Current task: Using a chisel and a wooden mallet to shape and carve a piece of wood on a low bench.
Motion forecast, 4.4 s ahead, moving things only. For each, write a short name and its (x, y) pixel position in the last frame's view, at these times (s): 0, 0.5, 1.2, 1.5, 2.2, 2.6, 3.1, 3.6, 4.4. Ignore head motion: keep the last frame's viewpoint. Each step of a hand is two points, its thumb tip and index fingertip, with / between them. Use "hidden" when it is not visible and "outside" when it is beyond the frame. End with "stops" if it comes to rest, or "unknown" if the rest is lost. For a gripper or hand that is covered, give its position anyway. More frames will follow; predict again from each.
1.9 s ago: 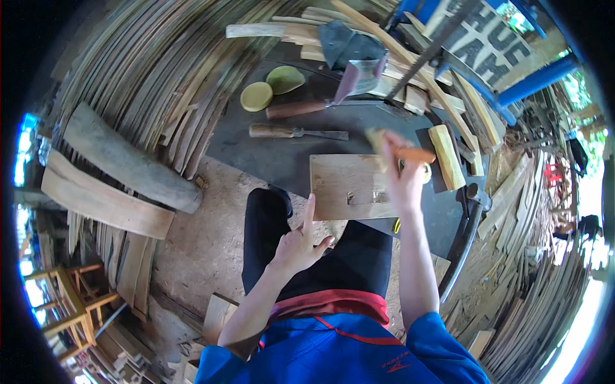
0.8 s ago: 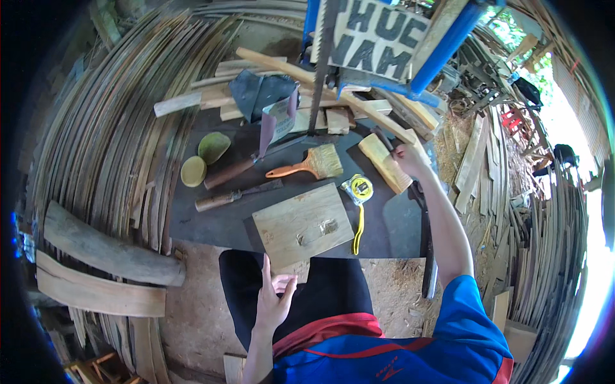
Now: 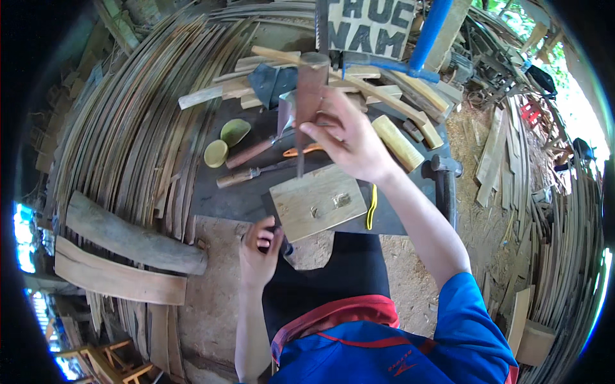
narrow chisel with reddish-brown handle: (307, 113) (245, 144) (244, 157) (255, 160) (260, 159) (258, 154) (249, 137) (304, 118) (274, 128)
long file with dark wooden handle: (267, 144) (267, 144) (267, 144) (267, 144) (267, 144) (267, 144) (267, 144) (267, 144) (311, 128)
left hand: (280, 232)/(271, 221) (277, 139)/(260, 91) (241, 108)/(232, 136) (254, 106)/(243, 138) (257, 111)/(250, 141) (261, 111)/(254, 138) (275, 119)/(271, 136) (302, 122)/(294, 118) (303, 113)/(302, 123)
right hand: (308, 127)/(310, 98) (268, 167)/(258, 146) (401, 178)/(396, 168) (411, 184)/(406, 174) (380, 194)/(377, 187) (338, 214)/(340, 196) (328, 216)/(330, 200) (253, 170)/(249, 157) (262, 138)/(260, 133)

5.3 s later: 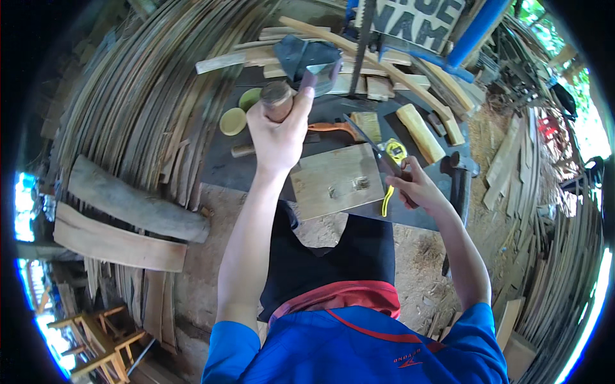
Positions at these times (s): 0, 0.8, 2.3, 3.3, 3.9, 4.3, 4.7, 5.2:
narrow chisel with reddish-brown handle: (279, 108) (301, 98) (301, 95) (194, 198) (303, 116) (307, 136) (304, 138) (289, 132)
long file with dark wooden handle: (384, 161) (427, 120) (382, 114) (418, 195) (432, 212) (432, 218) (430, 219) (434, 205)
left hand: (308, 91)/(301, 112) (325, 92)/(322, 101) (323, 89)/(319, 106) (156, 192)/(165, 204) (351, 119)/(334, 112) (361, 139)/(357, 119) (355, 142)/(352, 119) (333, 188)/(324, 170)
right hand: (390, 180)/(396, 167) (455, 158)/(455, 155) (422, 146)/(427, 138) (420, 215)/(427, 220) (427, 225)/(432, 230) (426, 231)/(433, 235) (426, 234)/(432, 237) (435, 221)/(441, 226)

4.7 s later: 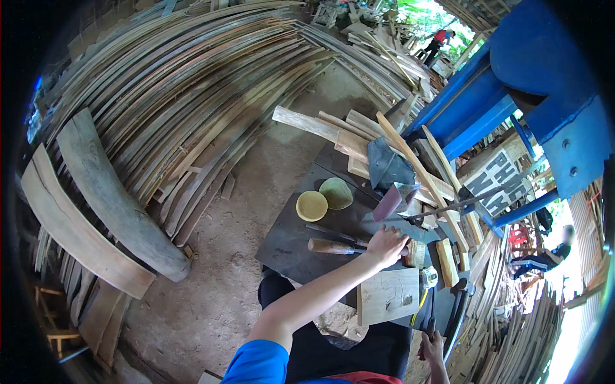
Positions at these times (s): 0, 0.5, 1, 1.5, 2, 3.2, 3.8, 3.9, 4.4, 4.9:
long file with dark wooden handle: (431, 324) (437, 314) (436, 296) (432, 286) (439, 288) stops
rectangular wooden board with carved holes: (388, 296) (388, 296) (384, 292) (377, 290) (373, 288) stops
left hand: (398, 257)/(402, 237) (388, 300)/(386, 284) (391, 318)/(385, 286) (379, 316)/(378, 286) (360, 256)/(363, 234) (346, 297)/(331, 280) (350, 300)/(333, 282) stops
right hand: (423, 334)/(427, 337) (432, 325)/(435, 329) (431, 304)/(438, 306) (423, 297)/(431, 297) stops

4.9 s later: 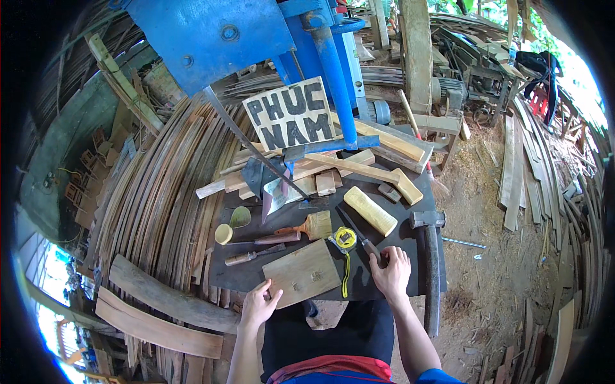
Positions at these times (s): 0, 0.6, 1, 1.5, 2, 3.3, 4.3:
wide chisel with pale wooden handle: (253, 255) (253, 255) (253, 255) (253, 255) (253, 255) (251, 219) (358, 255)
left hand: (282, 292)/(268, 280) (282, 292)/(269, 280) (284, 292)/(270, 281) (285, 290)/(271, 279) (291, 294)/(274, 280) (290, 296)/(274, 278) (319, 301)/(299, 266)
right hand: (373, 256)/(384, 255) (374, 255)/(385, 254) (373, 258)/(385, 256) (375, 262)/(384, 251) (426, 235)/(440, 220) (249, 224)/(256, 209) (345, 249)/(362, 246)

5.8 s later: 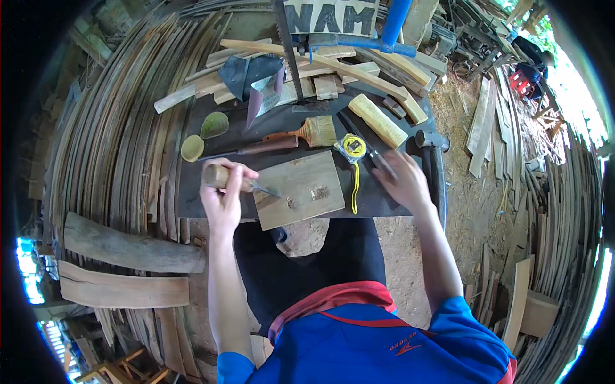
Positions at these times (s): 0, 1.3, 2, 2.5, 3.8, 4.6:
narrow chisel with reddish-brown handle: (249, 150) (249, 150) (258, 146) (262, 147) (215, 159) (219, 163)
wide chisel with pale wooden handle: (242, 182) (201, 162) (246, 169) stops
left hand: (235, 166)/(232, 168) (190, 119)/(193, 138) (278, 147)/(277, 135) (264, 155)/(263, 140) (201, 115)/(201, 137) (208, 121)/(207, 145)
right hand: (377, 172)/(387, 156) (393, 195)/(404, 184) (387, 188)/(398, 180) (383, 191)/(393, 184) (387, 189)/(396, 181) (395, 141)/(408, 127)

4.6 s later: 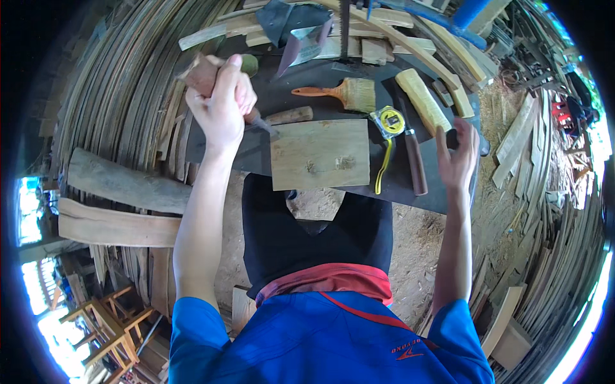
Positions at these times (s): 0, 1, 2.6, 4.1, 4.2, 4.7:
narrow chisel with reddish-brown handle: (240, 108) (215, 85) (243, 73) (192, 128) (197, 126) (215, 117)
yellowish wooden mallet block: (423, 102) outside outside (360, 165) stops
left hand: (235, 57)/(228, 85) (271, 61)/(261, 88) (293, 67)/(288, 72) (194, 68)/(193, 96) unknown
right hand: (439, 130)/(456, 120) outside (289, 3)/outside (353, 180)/(373, 182) stops

